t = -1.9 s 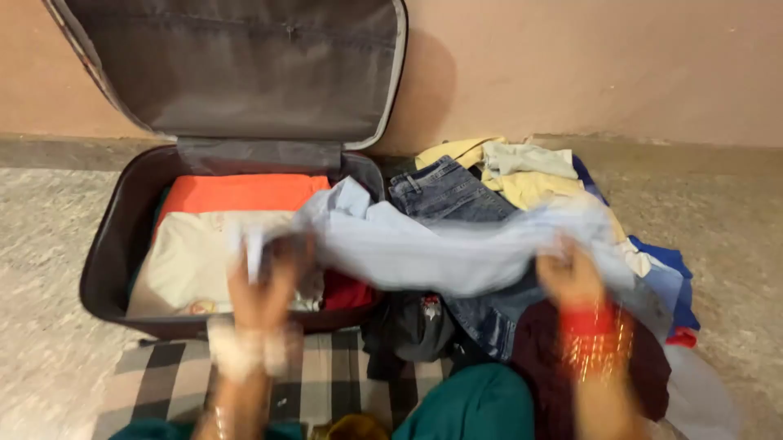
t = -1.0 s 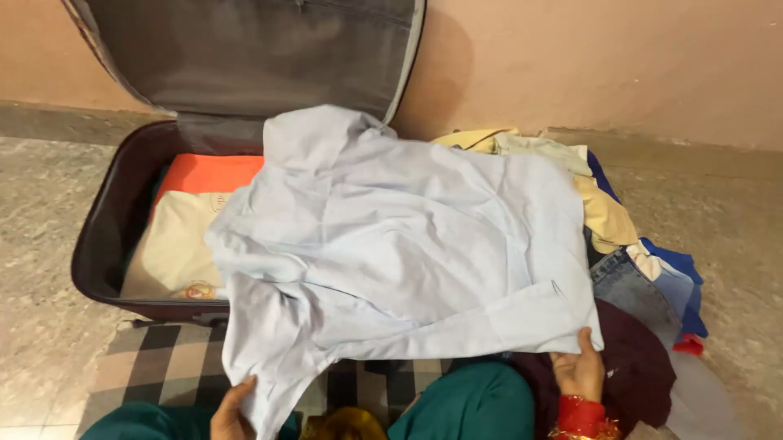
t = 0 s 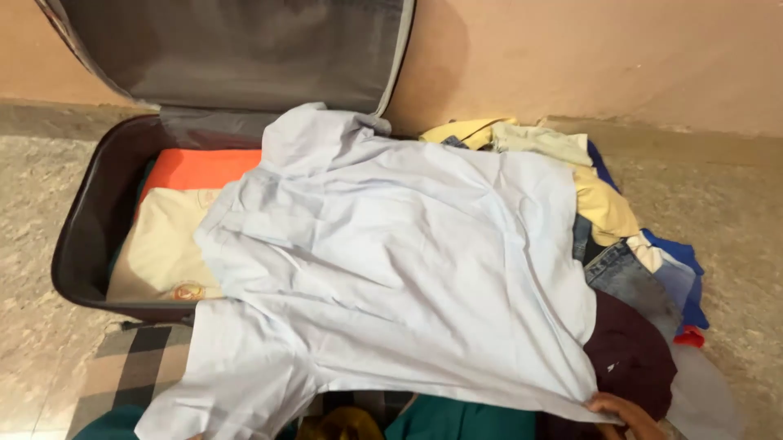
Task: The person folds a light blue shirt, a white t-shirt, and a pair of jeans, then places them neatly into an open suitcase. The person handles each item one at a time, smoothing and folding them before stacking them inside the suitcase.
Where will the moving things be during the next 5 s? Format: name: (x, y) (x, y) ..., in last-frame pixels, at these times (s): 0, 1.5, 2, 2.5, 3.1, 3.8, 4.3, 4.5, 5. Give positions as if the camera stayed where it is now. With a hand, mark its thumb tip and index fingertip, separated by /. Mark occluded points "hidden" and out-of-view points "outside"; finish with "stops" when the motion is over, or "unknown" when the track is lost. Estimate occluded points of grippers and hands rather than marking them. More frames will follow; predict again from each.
light blue shirt: (391, 269) (387, 233) (381, 225) (380, 225) (382, 222) (394, 228) (393, 224) (394, 226) (395, 242)
left hand: (228, 387)/(235, 371) (228, 282)/(220, 269) (220, 278)/(219, 272) (203, 258)/(196, 258) (205, 255)/(198, 257) (206, 258)/(194, 260) (187, 248)/(193, 253) (189, 247)/(186, 256) (215, 275)/(210, 281)
right hand: (590, 404)/(593, 392) (397, 215)/(401, 209) (357, 162)/(357, 154) (356, 172)/(365, 160) (383, 244)/(396, 237) (553, 282)/(556, 281) (586, 289)/(573, 289) (587, 298)/(578, 303) (588, 324)/(594, 325)

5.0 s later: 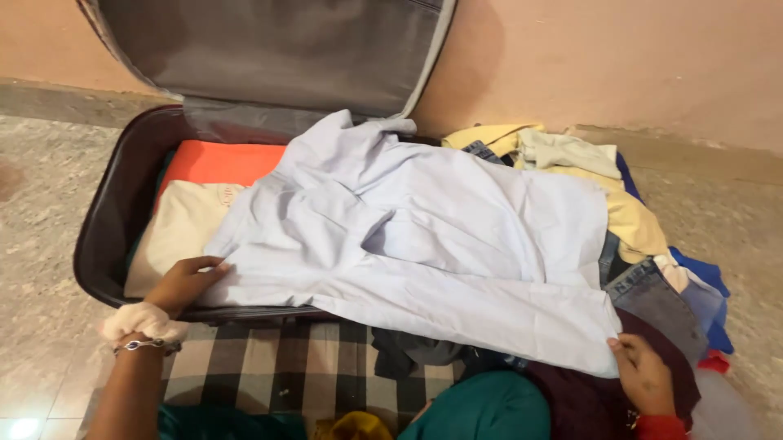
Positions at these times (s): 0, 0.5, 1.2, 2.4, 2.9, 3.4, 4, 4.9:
light blue shirt: (416, 242) (410, 237) (404, 236) (405, 234) (409, 239) (407, 248) (406, 269) (405, 262)
left hand: (229, 267)/(223, 272) (235, 274)/(234, 269) (234, 280)/(234, 265) (244, 204)/(278, 204) (306, 156)/(302, 149) (258, 186)/(257, 177) (264, 167)/(243, 177) (264, 176)/(263, 174)
right hand: (611, 336)/(616, 337) (333, 202)/(340, 187) (394, 258)/(379, 259) (373, 225)/(369, 208) (497, 178)/(497, 150) (557, 221)/(562, 211) (536, 268)/(546, 261) (589, 282)/(614, 288)

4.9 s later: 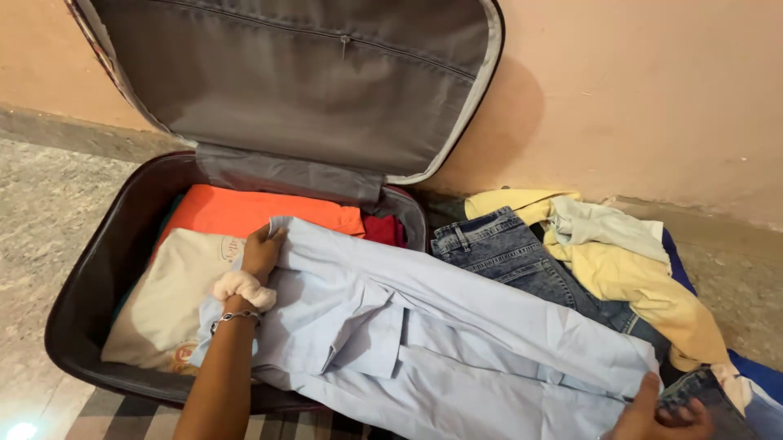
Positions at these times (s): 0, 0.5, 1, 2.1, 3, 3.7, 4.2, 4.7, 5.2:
left hand: (284, 231)/(283, 227) (284, 230)/(289, 233) (287, 242)/(291, 233) (278, 273)/(278, 275) (299, 259)/(282, 235) (419, 359)/(434, 330) (512, 427)/(518, 386) (498, 425)/(513, 390) (494, 420)/(513, 388)
right hand: (645, 386)/(677, 397) (632, 375)/(663, 383) (484, 347)/(505, 323) (488, 334)/(492, 325) (504, 356)/(508, 332) (653, 431)/(650, 413) (630, 344)/(635, 335) (673, 366)/(672, 351) (671, 358)/(689, 370)

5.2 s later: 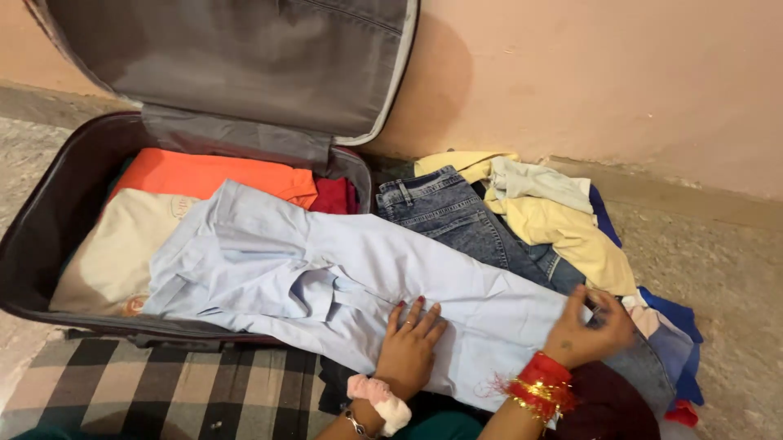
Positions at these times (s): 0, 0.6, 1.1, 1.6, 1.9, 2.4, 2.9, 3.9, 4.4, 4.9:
left hand: (428, 354)/(445, 324) (426, 344)/(436, 323) (430, 350)/(435, 327) (220, 264)/(197, 277) (227, 297)/(214, 303) (181, 269)/(178, 282) (186, 273)/(183, 283) (216, 294)/(218, 254) (215, 295)/(214, 276) (214, 301)/(216, 278)
right hand: (573, 285)/(587, 294) (547, 301)/(568, 301) (469, 276)/(497, 266) (335, 294)/(311, 284) (298, 305)/(269, 290) (282, 312)/(262, 296) (273, 306)/(283, 300) (275, 325)/(239, 315) (246, 325)/(251, 306) (212, 316)/(209, 282)

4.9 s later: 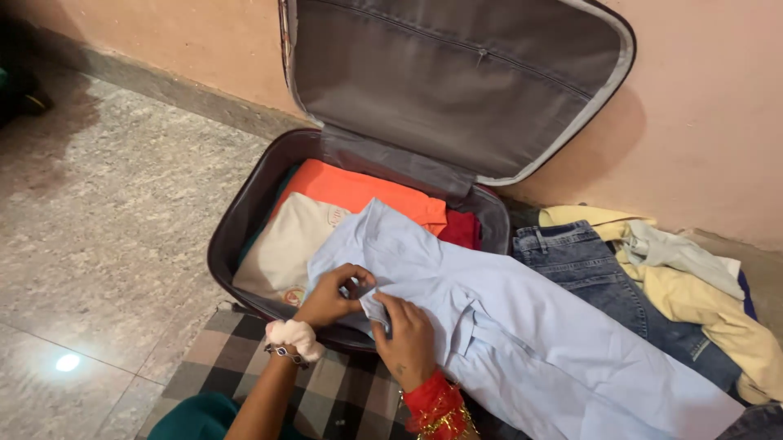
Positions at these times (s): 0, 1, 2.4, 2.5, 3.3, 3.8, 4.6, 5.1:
left hand: (367, 304)/(370, 284) (349, 282)/(358, 258) (371, 249)/(374, 238) (371, 248)/(374, 237) (373, 238)/(372, 234) (375, 239)/(371, 237) (397, 246)/(384, 211) outside/(673, 388)
right hand: (374, 320)/(379, 290) (413, 300)/(412, 288) (457, 303)/(464, 294) (461, 300)/(466, 292) (469, 307)/(477, 310) (479, 307)/(496, 299) (521, 327)/(518, 305) (690, 438)/outside

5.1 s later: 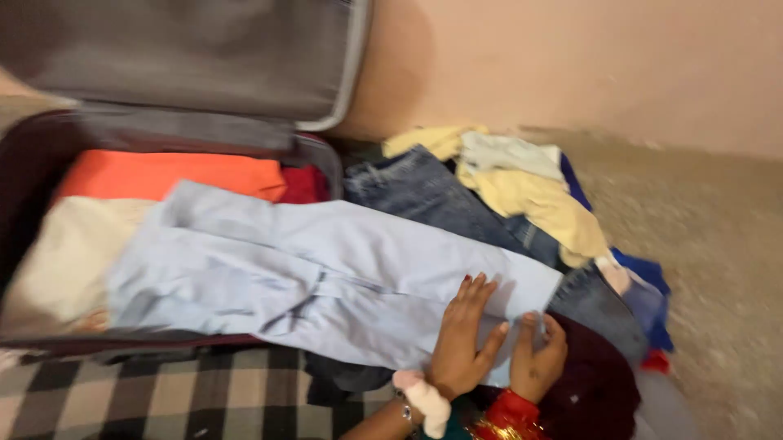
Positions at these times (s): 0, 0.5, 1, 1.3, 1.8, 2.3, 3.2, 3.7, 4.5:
light blue shirt: (336, 275) (328, 272) (326, 276) (316, 277) (318, 278) (319, 273) (239, 254) (236, 264) (238, 270)
left hand: (502, 325)/(489, 281) (515, 321)/(514, 290) (462, 295)/(481, 275) (421, 285)/(451, 267) (425, 283)/(463, 263) (441, 277)/(483, 261) (74, 221)/(162, 200) (24, 258)/(62, 239) (166, 229)/(153, 222)
right hand: (529, 316)/(545, 318) (513, 306)/(529, 313) (485, 301)/(493, 288) (459, 299)/(461, 276) (475, 294)/(562, 320) (466, 289)/(525, 261) (99, 226)/(139, 175) (136, 218)/(164, 186) (302, 268)/(326, 258)

